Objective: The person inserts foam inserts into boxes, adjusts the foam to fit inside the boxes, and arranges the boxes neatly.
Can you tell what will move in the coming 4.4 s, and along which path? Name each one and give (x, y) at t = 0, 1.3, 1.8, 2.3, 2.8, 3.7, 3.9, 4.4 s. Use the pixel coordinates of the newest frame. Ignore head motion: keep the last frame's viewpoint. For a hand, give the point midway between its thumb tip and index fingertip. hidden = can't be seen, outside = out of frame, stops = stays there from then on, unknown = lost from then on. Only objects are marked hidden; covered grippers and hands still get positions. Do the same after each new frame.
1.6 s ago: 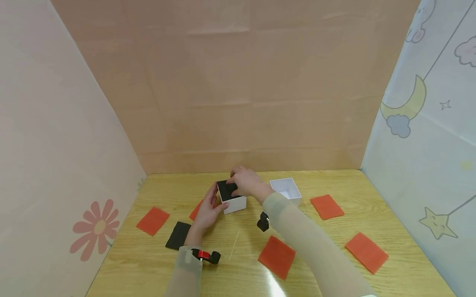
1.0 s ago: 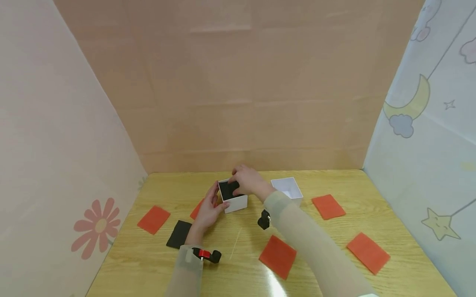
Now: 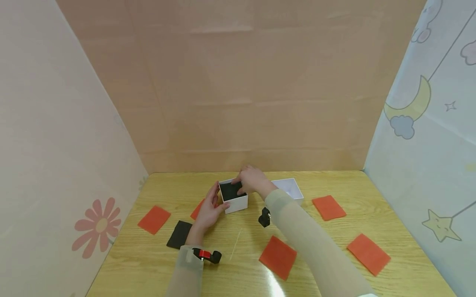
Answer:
black foam square: (180, 235) (180, 235) (180, 235) (180, 235) (186, 236) (186, 236) (186, 234) (198, 219)
left hand: (226, 193) (226, 194) (226, 193) (208, 210) (189, 239) (190, 241) (191, 238) (200, 222)

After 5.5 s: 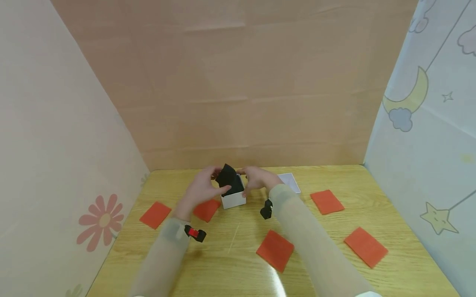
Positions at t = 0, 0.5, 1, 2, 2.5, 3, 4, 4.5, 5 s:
black foam square: (227, 177) (230, 179) (233, 182) (235, 182) (235, 183) (234, 183) stops
left hand: (230, 182) (234, 182) (235, 186) (238, 184) (239, 183) (239, 185) (225, 185) stops

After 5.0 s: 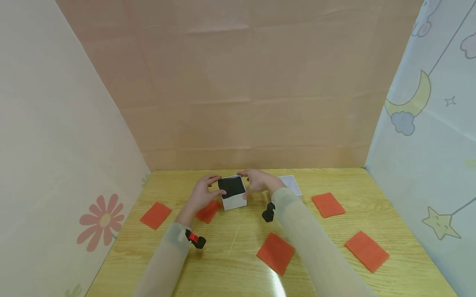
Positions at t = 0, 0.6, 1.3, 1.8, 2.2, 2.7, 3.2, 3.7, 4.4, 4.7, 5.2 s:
left hand: (227, 185) (223, 192) (225, 192) (225, 193) (225, 193) (228, 189) (232, 187) (233, 189) (233, 184) (233, 184) (212, 185)
right hand: (242, 186) (242, 187) (242, 186) (242, 187) (242, 187) (242, 187) (242, 187) (242, 186) (242, 187) (242, 186) (252, 179)

